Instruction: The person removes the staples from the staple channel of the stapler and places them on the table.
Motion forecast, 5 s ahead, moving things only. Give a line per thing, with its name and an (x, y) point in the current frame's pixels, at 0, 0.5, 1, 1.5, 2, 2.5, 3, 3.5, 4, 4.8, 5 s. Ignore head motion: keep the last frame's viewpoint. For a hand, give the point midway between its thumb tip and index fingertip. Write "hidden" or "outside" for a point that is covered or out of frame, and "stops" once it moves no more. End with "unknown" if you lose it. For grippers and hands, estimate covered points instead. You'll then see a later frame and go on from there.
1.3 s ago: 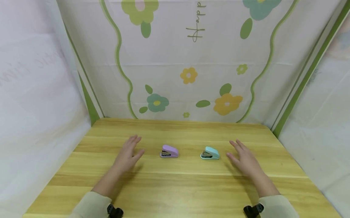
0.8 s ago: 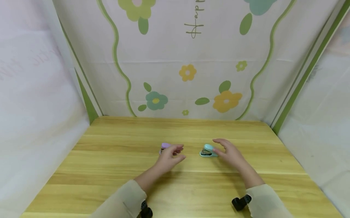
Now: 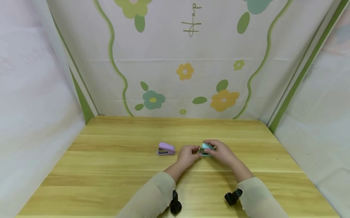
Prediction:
mint green stapler: (206, 150) (206, 150) (209, 152) (212, 152) stops
right hand: (204, 146) (204, 147) (210, 144) (218, 144) (222, 144) (227, 147) (229, 147) (222, 147) (209, 155) (206, 153) (206, 153)

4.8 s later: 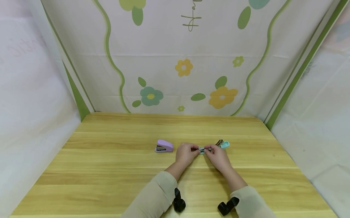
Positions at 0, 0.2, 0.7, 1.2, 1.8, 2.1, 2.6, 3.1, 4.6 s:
strip of staples: hidden hidden (206, 147) (213, 156) (221, 163) stops
left hand: (200, 151) (200, 151) (200, 151) (200, 151) (200, 151) (200, 151) (200, 151) (196, 151) (157, 149)
right hand: (205, 150) (204, 150) (205, 148) (216, 158) (224, 164) (224, 165) (225, 161) (213, 150) (161, 142)

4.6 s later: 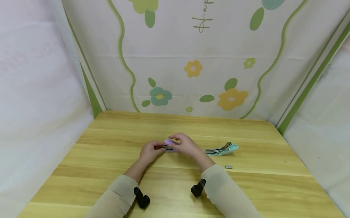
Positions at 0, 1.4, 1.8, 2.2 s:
purple stapler: (171, 146) (176, 147) (178, 147) (179, 147)
right hand: (168, 142) (180, 139) (187, 141) (190, 144)

